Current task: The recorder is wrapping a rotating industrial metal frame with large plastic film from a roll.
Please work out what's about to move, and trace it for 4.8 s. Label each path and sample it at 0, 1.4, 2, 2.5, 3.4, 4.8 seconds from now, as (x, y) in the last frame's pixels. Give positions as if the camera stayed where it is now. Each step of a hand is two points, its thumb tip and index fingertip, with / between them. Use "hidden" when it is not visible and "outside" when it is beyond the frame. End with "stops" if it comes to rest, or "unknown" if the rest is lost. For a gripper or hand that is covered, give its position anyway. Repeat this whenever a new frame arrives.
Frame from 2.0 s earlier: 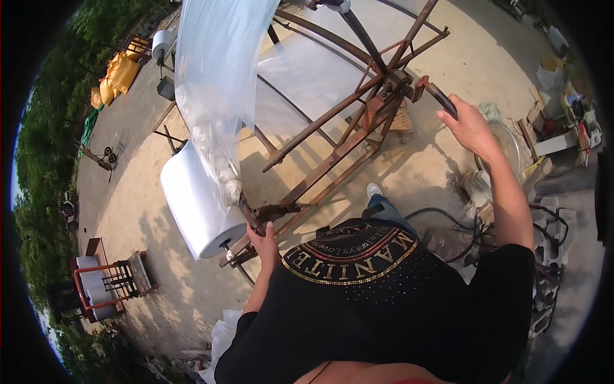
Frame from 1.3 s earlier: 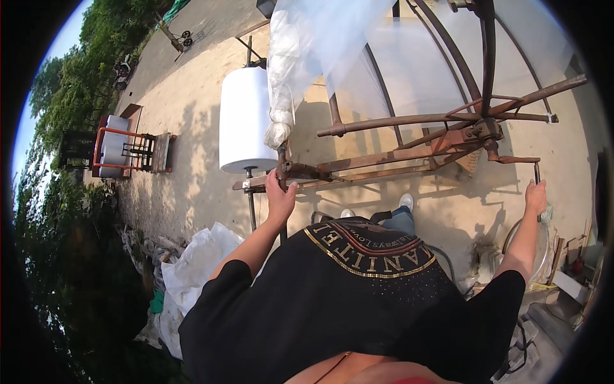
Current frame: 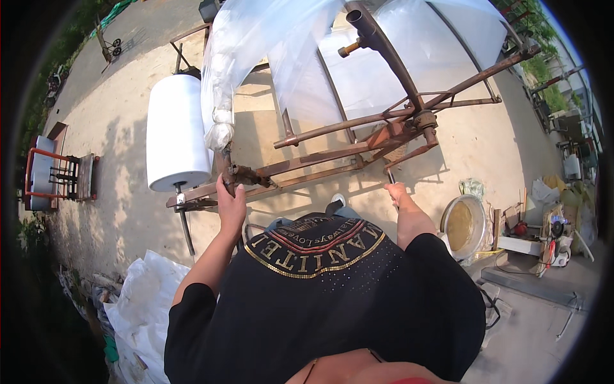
left hand: (240, 185)/(222, 173) (228, 213)/(228, 225) (250, 227)/(243, 224) (242, 233)/(237, 230) (251, 227)/(247, 226) (251, 231)/(249, 229)
right hand: (385, 185)/(389, 190) (453, 168)/(452, 172) (371, 192)/(377, 198) (499, 160)/(503, 159) (383, 192)/(389, 197) (439, 182)/(444, 189)

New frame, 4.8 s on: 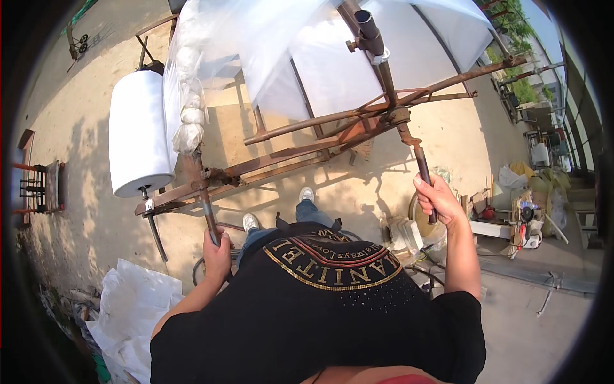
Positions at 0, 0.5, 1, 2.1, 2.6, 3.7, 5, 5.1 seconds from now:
right hand: (416, 177)/(420, 183) (439, 164)/(444, 161) (348, 192)/(355, 194) (340, 187)/(347, 189) (468, 149)/(474, 157) (452, 156)/(456, 164) (473, 150)/(481, 154) (469, 151)/(477, 154)

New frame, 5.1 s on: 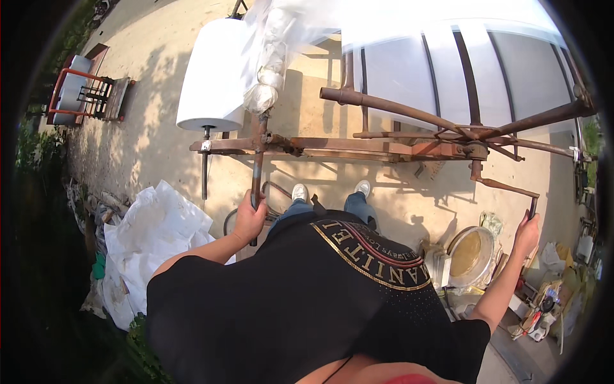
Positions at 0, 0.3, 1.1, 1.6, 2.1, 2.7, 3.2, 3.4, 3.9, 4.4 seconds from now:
rusty metal winding reel with hand crank: (474, 110) (461, 105) (472, 115) (467, 108) (473, 117) (459, 112) (478, 116) (475, 113) (473, 116) (468, 111)
left hand: (265, 200)/(263, 197) (255, 197)/(252, 197) (263, 196)/(260, 195) (258, 198)/(256, 197) (263, 199)/(260, 196) (253, 197)/(251, 197) (260, 195)/(259, 193) (258, 197)/(257, 195) (256, 200)/(254, 198) (265, 198)/(263, 196)
right hand: (527, 211)/(532, 217) (465, 195)/(474, 198) (527, 210)/(532, 219) (431, 193)/(441, 193) (478, 212)/(476, 217) (454, 191)/(460, 196) (444, 205)/(444, 214) (518, 209)/(518, 214) (442, 192)/(442, 198) (473, 211)/(473, 217)

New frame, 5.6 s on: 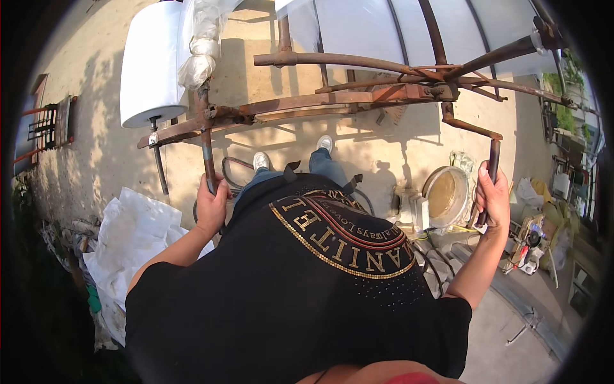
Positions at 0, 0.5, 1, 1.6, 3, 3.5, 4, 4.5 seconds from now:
rusty metal winding reel with hand crank: (439, 58) (433, 59) (441, 58) (434, 57) (433, 61) (441, 58) (427, 53) (440, 57)
right hand: (482, 165)/(481, 170) (445, 142)/(451, 146) (417, 164)/(418, 167) (454, 145)/(464, 147) (382, 141)/(386, 147) (497, 165)/(496, 173) (430, 142)/(438, 145) (435, 169)/(436, 173)

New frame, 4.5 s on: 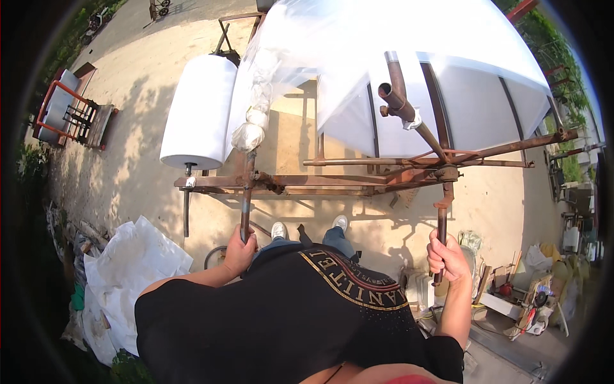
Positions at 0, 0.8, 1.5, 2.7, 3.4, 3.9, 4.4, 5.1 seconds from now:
left hand: (255, 234)/(252, 232) (246, 230)/(243, 227) (248, 232)/(246, 230) (244, 236)/(241, 233) (251, 232)/(249, 230) (244, 236)/(242, 233) (250, 233)/(247, 231) (242, 237)/(240, 235)
right hand: (436, 237)/(437, 241) (389, 220)/(393, 226) (497, 221)/(502, 225) (494, 216)/(498, 217) (424, 224)/(428, 229) (480, 212)/(483, 213) (386, 221)/(390, 222) (450, 217)/(452, 220)

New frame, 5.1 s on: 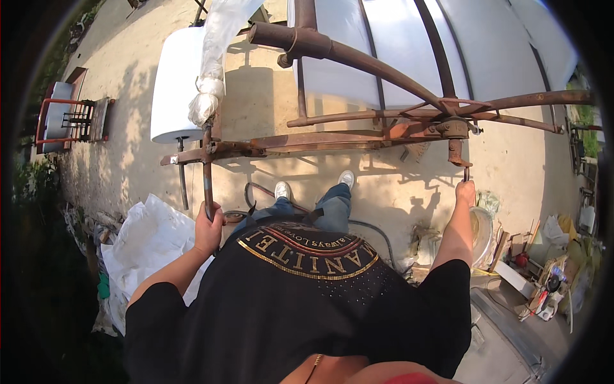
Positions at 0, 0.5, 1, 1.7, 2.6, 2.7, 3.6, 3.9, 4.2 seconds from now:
rusty metal winding reel with hand crank: (447, 86) (439, 81) (448, 62) (435, 66) (430, 69) (432, 68) (442, 83) stops
left hand: (220, 210)/(218, 208) (236, 204)/(234, 201) (232, 203)/(229, 199) (238, 203)/(236, 199) (225, 206)/(223, 202) (222, 209)/(220, 205) (220, 207)/(218, 204) (228, 207)/(225, 203) (222, 210)/(221, 207)
right hand: (462, 178)/(464, 182) (412, 200)/(414, 202) (488, 175)/(487, 176) (481, 192)/(483, 194) (382, 198)/(387, 202) (386, 205)/(391, 207) (367, 181)/(373, 187) (483, 208)/(482, 213) (521, 188)/(526, 199)

